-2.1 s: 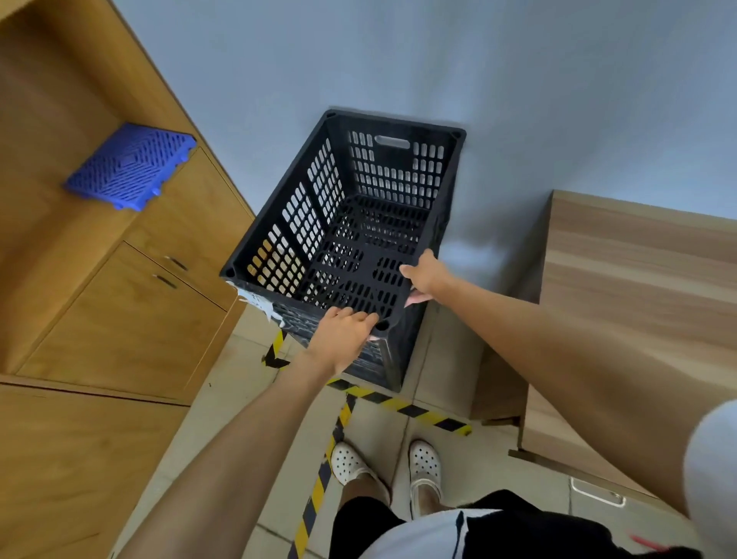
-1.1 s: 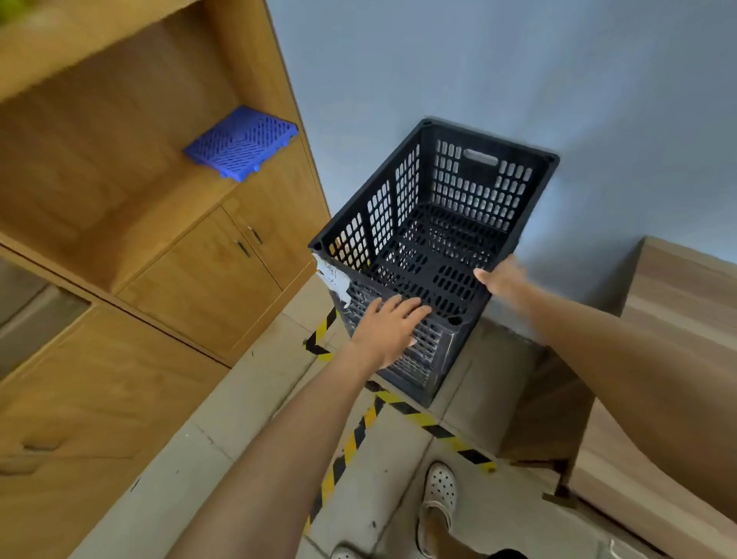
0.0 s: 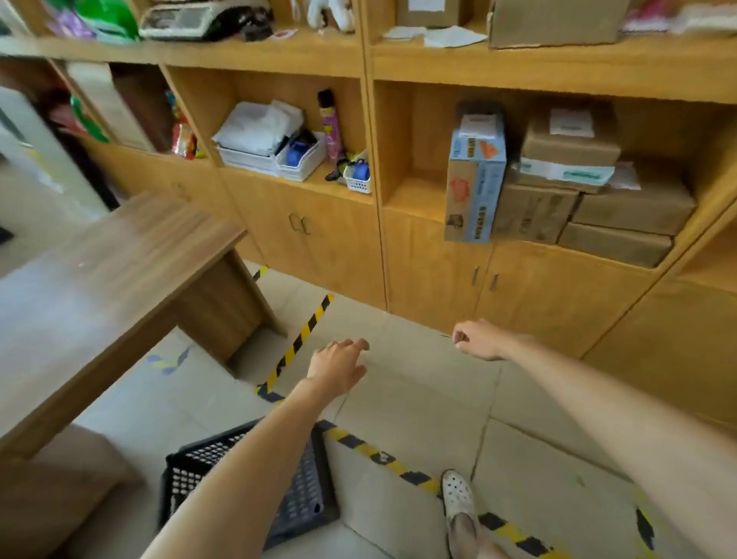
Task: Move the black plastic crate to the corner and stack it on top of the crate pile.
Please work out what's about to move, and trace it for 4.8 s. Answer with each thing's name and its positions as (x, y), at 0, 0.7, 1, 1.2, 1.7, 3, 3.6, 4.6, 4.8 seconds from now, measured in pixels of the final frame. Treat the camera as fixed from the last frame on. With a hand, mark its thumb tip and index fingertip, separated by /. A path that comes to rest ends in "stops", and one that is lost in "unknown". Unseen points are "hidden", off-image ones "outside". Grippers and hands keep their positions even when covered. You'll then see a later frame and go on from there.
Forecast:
black plastic crate: (271, 484) (271, 484) (271, 484) (271, 484) (271, 484) (261, 481) (234, 511) outside outside
left hand: (365, 365)/(368, 344) (264, 440)/(259, 433) (172, 477)/(170, 494) (136, 465)/(137, 481) (109, 510)/(127, 517) (237, 521)/(248, 535) outside outside outside
right hand: (458, 345)/(456, 347) (311, 340)/(312, 344) (224, 369)/(229, 373) (180, 350)/(187, 354) (128, 393)/(140, 397) (231, 439)/(233, 432) (191, 456)/(195, 452) outside outside

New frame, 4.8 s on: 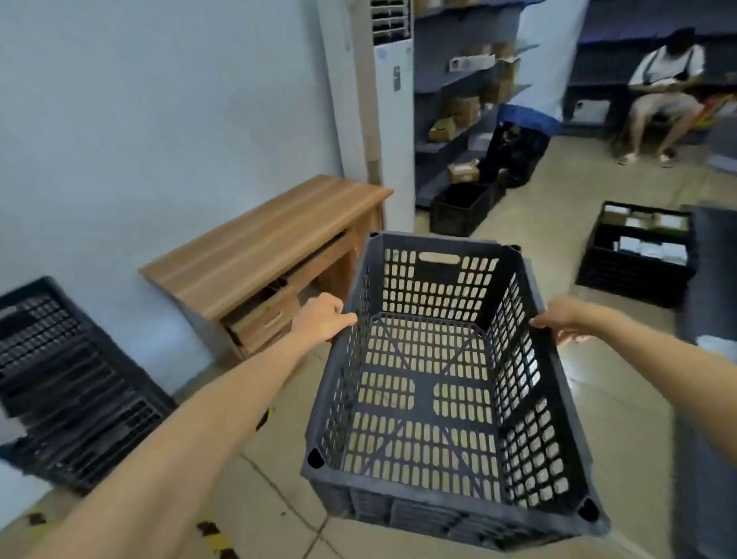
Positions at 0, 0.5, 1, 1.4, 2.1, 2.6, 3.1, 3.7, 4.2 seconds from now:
black plastic crate: (438, 386) (282, 439) outside outside outside outside outside outside outside
left hand: (354, 318)/(335, 324) (138, 450)/(108, 482) outside outside outside outside outside outside outside
right hand: (533, 324)/(538, 332) (331, 329)/(349, 326) (107, 392)/(156, 389) outside/(55, 375) outside outside outside outside/(1, 217) outside

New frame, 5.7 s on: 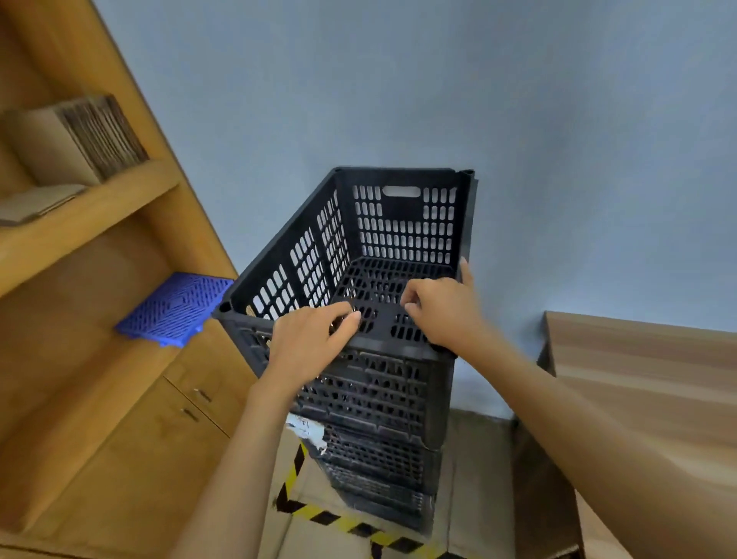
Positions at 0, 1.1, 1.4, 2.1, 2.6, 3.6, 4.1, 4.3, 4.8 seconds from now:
black plastic crate: (363, 294) (380, 283) (395, 287) (406, 289) (405, 303) (398, 322) (426, 311) (433, 308) (440, 302)
stack of black plastic crates: (374, 473) (374, 473) (374, 473) (374, 473) (374, 473) (475, 497) (515, 465) (527, 457) (533, 440)
left hand: (356, 308)/(343, 330) (469, 263)/(457, 267) (470, 266)/(450, 275) (491, 266)/(453, 304) (478, 289)/(450, 316) (485, 320)/(449, 348) (470, 306)/(431, 326) (474, 306)/(435, 325) (470, 303)/(438, 337)
right hand: (410, 295)/(406, 303) (471, 251)/(448, 222) (469, 250)/(459, 238) (479, 247)/(456, 230) (482, 264)/(478, 247) (490, 291)/(491, 266) (479, 276)/(479, 259) (493, 266)/(485, 254) (497, 255)/(485, 247)

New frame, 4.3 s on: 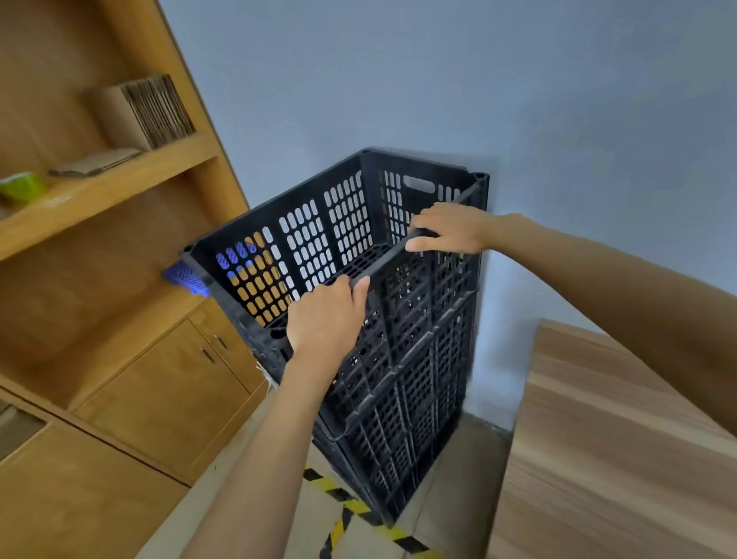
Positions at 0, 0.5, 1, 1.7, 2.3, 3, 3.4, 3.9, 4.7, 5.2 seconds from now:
black plastic crate: (343, 277) (350, 271) (314, 267) (286, 271) (217, 279) (201, 285) (213, 278) (241, 245) (273, 236) (275, 233)
stack of black plastic crates: (397, 424) (404, 415) (365, 416) (330, 424) (264, 431) (239, 429) (234, 412) (244, 371) (268, 357) (272, 353)
left hand: (365, 276)/(340, 291) (364, 273)/(336, 301) (242, 270)/(245, 279) (228, 284)/(256, 253) (175, 264)/(150, 293) (173, 268)/(145, 296) (194, 260)/(167, 281) (203, 212)/(199, 232) (262, 224)/(243, 240) (252, 214)/(236, 234)
right hand: (407, 246)/(423, 238) (409, 236)/(426, 231) (313, 265)/(360, 265) (302, 270)/(344, 262) (202, 288)/(263, 294) (191, 295)/(250, 293) (206, 285)/(254, 287) (233, 259)/(256, 250) (288, 246)/(315, 239) (288, 246)/(315, 238)

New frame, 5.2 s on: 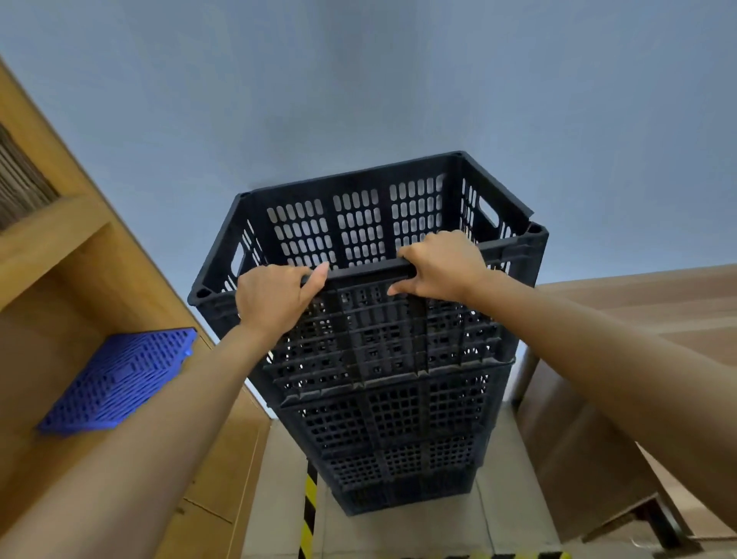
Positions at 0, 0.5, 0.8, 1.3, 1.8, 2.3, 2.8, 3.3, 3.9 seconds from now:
black plastic crate: (371, 277) (343, 264) (342, 262) (345, 276) (335, 289) (341, 272) (333, 281) (329, 289) (331, 291)
stack of black plastic crates: (397, 438) (356, 422) (333, 419) (326, 439) (315, 454) (325, 420) (319, 437) (316, 446) (318, 445)
left hand: (326, 263)/(292, 302) (284, 251)/(258, 283) (298, 254)/(267, 281) (316, 268)/(284, 289) (308, 295)/(274, 317) (316, 260)/(288, 282) (303, 270)/(282, 289) (300, 278)/(281, 288) (270, 263)/(281, 253)
right hand: (386, 289)/(416, 268) (346, 285)/(370, 269) (351, 278)/(379, 259) (371, 287)/(398, 263) (373, 309)/(402, 286) (375, 279)/(396, 261) (371, 289)/(393, 269) (377, 296)/(391, 264) (373, 284)/(378, 245)

